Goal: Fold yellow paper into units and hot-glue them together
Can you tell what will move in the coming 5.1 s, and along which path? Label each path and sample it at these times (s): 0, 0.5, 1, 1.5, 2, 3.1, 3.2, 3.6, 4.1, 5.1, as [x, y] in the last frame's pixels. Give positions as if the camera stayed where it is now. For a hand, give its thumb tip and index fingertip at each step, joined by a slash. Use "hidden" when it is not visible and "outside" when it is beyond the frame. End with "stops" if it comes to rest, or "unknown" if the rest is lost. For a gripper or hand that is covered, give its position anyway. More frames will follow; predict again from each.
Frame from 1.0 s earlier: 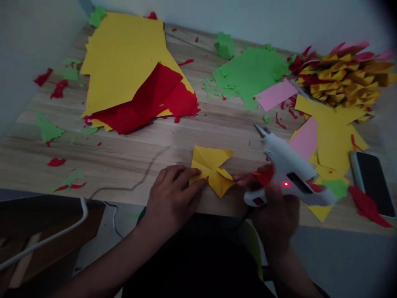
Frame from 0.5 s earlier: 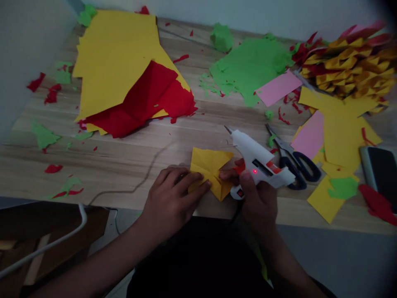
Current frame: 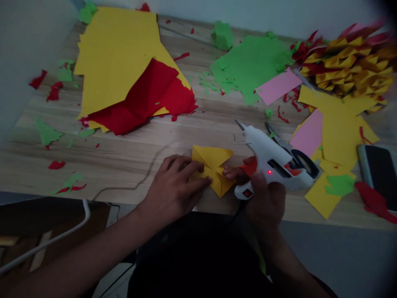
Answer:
white hot glue gun: [271, 161] [295, 179] [289, 187] [266, 181] [260, 180] [263, 180] [264, 180] [261, 179] [270, 179] [273, 161]
left hand: [201, 185]/[211, 181] [210, 178]/[205, 177] [220, 172]/[222, 167] [218, 175]/[219, 176] [219, 175]/[220, 175] [214, 169]/[217, 167] [213, 168]/[215, 167] [213, 164]/[216, 164] [218, 169]/[219, 163] [219, 182]/[224, 163]
right hand: [253, 170]/[241, 169] [278, 186]/[264, 182] [278, 195]/[269, 204] [259, 190]/[260, 205] [252, 189]/[258, 206] [256, 190]/[268, 211] [256, 191]/[269, 211] [252, 190]/[266, 211] [259, 192]/[269, 212] [255, 167]/[249, 164]

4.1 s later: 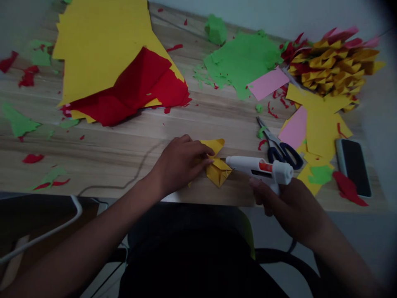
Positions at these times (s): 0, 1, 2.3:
white hot glue gun: [261, 170] [263, 153] outside
folded yellow paper piece: [212, 161] [213, 164] [205, 153]
left hand: [211, 162]/[213, 156] [212, 175]/[217, 157] outside
right hand: [250, 181]/[260, 200] [246, 159]/[241, 156] outside

